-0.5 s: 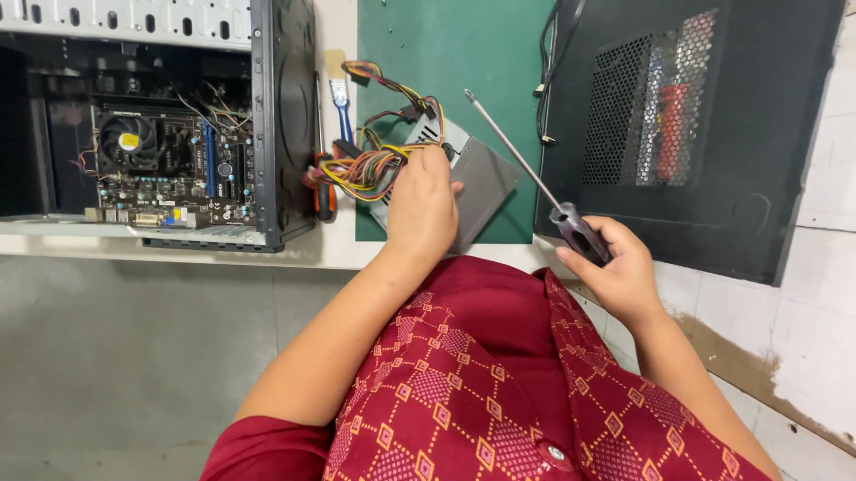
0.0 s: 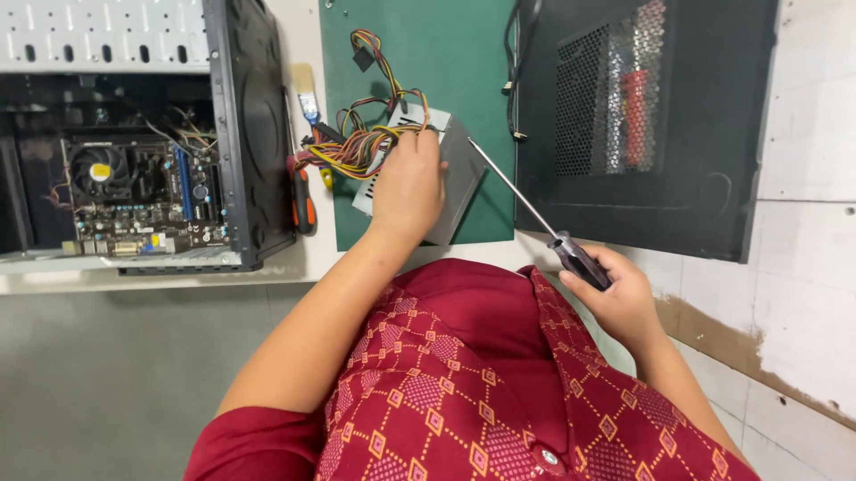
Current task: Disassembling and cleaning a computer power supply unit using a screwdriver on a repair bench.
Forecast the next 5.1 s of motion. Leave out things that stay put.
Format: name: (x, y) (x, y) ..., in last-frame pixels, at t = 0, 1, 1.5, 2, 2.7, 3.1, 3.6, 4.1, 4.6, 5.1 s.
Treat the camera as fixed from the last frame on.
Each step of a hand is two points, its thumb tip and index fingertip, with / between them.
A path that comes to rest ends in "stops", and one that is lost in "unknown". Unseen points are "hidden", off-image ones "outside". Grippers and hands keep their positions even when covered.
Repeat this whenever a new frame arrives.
long screwdriver with dark translucent handle: (546, 227) (538, 216) (534, 217) (542, 219) (544, 218) (544, 219) (548, 215) (547, 216) (566, 199) (554, 191)
left hand: (442, 168)/(429, 155) (452, 173)/(425, 153) (455, 175)/(429, 161) (460, 172)/(442, 170) (460, 175)/(442, 170) (459, 175)/(441, 169) (460, 175)/(442, 169) (457, 172)/(438, 167) (444, 171)/(426, 165) (432, 164)/(411, 160)
right hand: (560, 274)/(569, 252) (558, 254)/(563, 237) (552, 254)/(558, 236) (560, 258)/(565, 241) (563, 256)/(569, 239) (561, 257)/(566, 240) (589, 254)/(591, 227) (587, 259)/(596, 244) (606, 237)/(635, 220) (595, 237)/(610, 221)

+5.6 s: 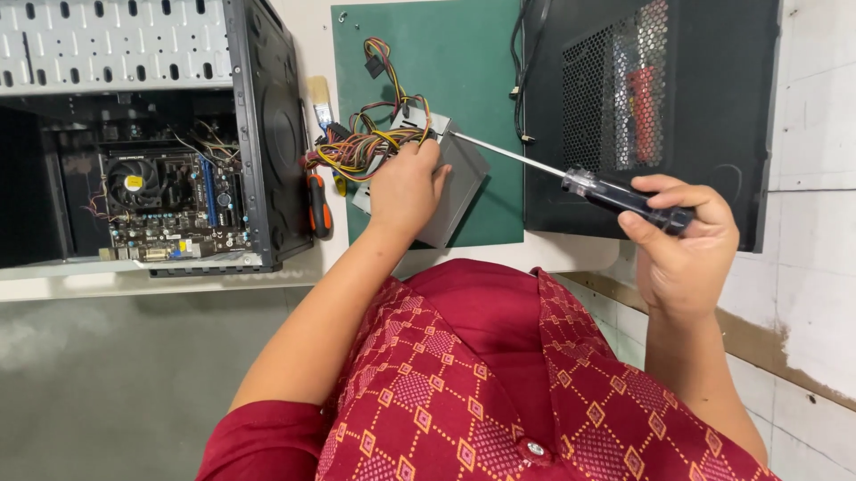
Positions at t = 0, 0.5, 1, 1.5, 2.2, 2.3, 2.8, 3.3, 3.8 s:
long screwdriver with dark translucent handle: (570, 176) (570, 181) (575, 184) (582, 182) (575, 188) (572, 188) (578, 180) (600, 178) (570, 181)
left hand: (446, 169)/(427, 167) (446, 171)/(427, 168) (449, 173)/(433, 170) (453, 175)/(438, 172) (452, 175)/(436, 171) (452, 174)/(436, 170) (450, 156)/(429, 161) (470, 166)/(463, 123) (449, 143)/(439, 115)
right hand: (623, 213)/(654, 200) (615, 216)/(634, 218) (620, 215)/(654, 206) (641, 207)/(664, 197) (628, 220)/(629, 237) (644, 220)/(626, 239) (615, 209)/(647, 193) (671, 196)/(706, 182) (611, 215)/(638, 222)

